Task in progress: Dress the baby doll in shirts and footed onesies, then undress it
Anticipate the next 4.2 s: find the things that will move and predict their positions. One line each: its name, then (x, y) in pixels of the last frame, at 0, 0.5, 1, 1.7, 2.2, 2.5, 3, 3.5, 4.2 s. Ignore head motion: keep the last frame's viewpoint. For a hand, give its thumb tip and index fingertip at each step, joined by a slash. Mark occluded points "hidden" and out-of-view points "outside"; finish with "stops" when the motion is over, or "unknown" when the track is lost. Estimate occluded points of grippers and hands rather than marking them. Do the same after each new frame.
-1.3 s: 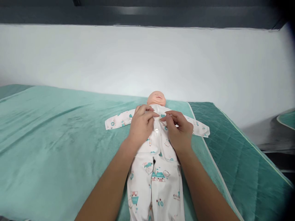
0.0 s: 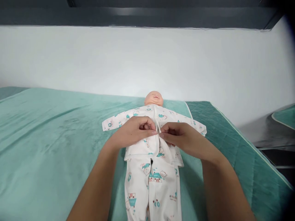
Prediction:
right hand: (163, 134)/(165, 141) (161, 130)/(164, 139) (160, 127)/(160, 135) (160, 127)/(160, 134) (160, 127)/(161, 135) (160, 128)/(161, 136) (158, 130)/(161, 139) (156, 129)/(159, 140) (157, 133)/(160, 143)

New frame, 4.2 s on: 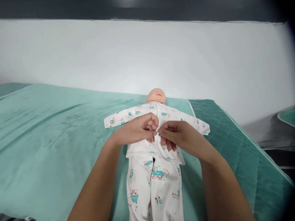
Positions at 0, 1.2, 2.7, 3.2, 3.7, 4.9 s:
left hand: (158, 133)/(157, 129) (154, 132)/(154, 129) (154, 123)/(153, 120) (157, 130)/(157, 130) (157, 134)/(157, 131) (152, 136)/(155, 135)
right hand: (160, 130)/(163, 140) (160, 131)/(163, 137) (161, 128)/(162, 133) (160, 130)/(162, 136) (159, 128)/(162, 138) (159, 128)/(162, 135)

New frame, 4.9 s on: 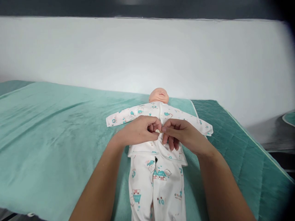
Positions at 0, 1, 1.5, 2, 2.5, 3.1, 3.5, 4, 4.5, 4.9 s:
left hand: (155, 135)/(158, 134) (162, 113)/(166, 104) (161, 115)/(164, 103) stops
right hand: (162, 128)/(165, 135) (169, 114)/(167, 104) (168, 111)/(162, 104) (163, 114)/(162, 105) (162, 118)/(162, 105) (161, 120)/(162, 105) (161, 118)/(161, 105) stops

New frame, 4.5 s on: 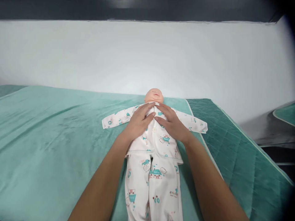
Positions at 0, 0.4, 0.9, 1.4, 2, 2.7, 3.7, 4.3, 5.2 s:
left hand: (155, 113)/(157, 103) (155, 113)/(158, 103) (154, 113)/(156, 105) (148, 110)/(151, 104) (108, 129)/(104, 118) (100, 120)/(104, 114) (103, 123)/(104, 116) (102, 123)/(103, 111) (102, 124)/(106, 114)
right hand: (156, 117)/(155, 106) (157, 118)/(155, 105) (157, 117)/(156, 105) (163, 114)/(160, 104) (189, 122)/(191, 114) (200, 129)/(200, 123) (199, 130)/(200, 124) (198, 130)/(201, 124) (199, 129)/(203, 123)

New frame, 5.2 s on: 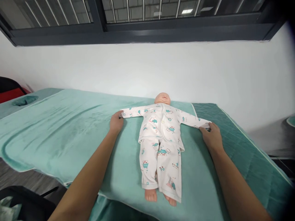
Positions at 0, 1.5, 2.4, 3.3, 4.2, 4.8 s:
right hand: (201, 127)/(206, 122) (153, 141)/(151, 143) (160, 188)/(155, 185) (163, 195)/(159, 190) (175, 206)/(177, 195) (177, 210)/(177, 196)

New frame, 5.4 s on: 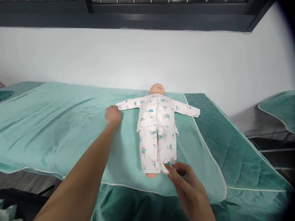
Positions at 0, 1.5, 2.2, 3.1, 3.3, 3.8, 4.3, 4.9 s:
right hand: (176, 178)/(166, 166) (160, 177)/(157, 172) (171, 181)/(164, 175) (165, 130)/(158, 125) (159, 125)/(156, 128) (163, 126)/(160, 122) (160, 129)/(157, 129) (159, 105)/(160, 106)

